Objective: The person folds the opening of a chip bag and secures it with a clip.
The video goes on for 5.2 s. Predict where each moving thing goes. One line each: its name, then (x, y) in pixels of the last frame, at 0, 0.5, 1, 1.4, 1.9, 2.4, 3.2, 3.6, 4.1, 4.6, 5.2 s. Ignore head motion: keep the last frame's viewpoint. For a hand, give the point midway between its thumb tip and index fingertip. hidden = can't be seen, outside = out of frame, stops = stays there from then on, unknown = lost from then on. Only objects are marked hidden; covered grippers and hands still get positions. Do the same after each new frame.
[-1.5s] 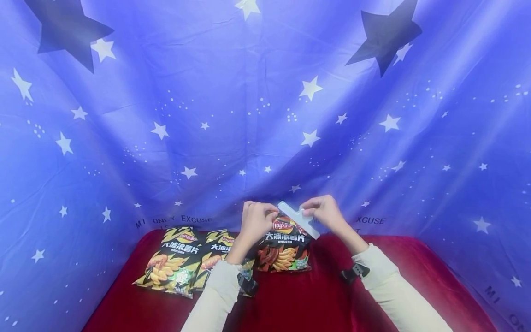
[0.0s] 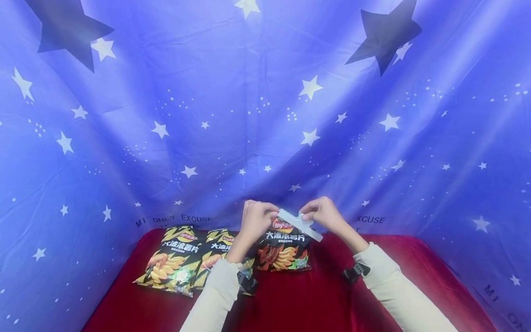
white bag clip: (300, 224) (301, 224) (302, 224) (301, 225) (301, 225) (302, 224) (299, 219) (299, 218) (299, 216) (298, 212) (296, 219)
left hand: (285, 212) (286, 212) (286, 212) (286, 213) (286, 212) (287, 211) (265, 213) (267, 219) (267, 218) (266, 215) (265, 222)
right hand: (309, 216) (309, 218) (309, 219) (309, 219) (309, 219) (312, 223) (317, 228) (317, 227) (317, 224) (316, 221) (313, 228)

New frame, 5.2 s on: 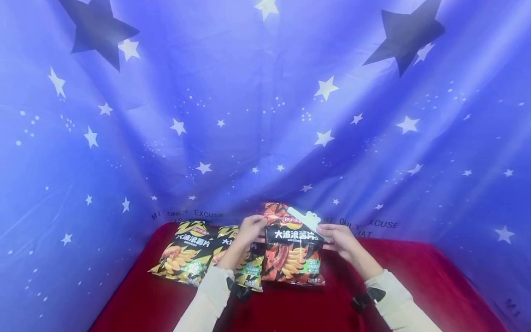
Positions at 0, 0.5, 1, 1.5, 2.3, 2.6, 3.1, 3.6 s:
red and black chip bag: (293, 243) (294, 251) (294, 253) (292, 256) (293, 260) (294, 261) (298, 262) (300, 263)
white bag clip: (307, 219) (307, 228) (305, 231) (304, 234) (305, 240) stops
left hand: (275, 221) (274, 227) (274, 233) (274, 239) (273, 245) (275, 245) (279, 246) (280, 247)
right hand: (323, 230) (322, 238) (320, 241) (320, 243) (321, 249) stops

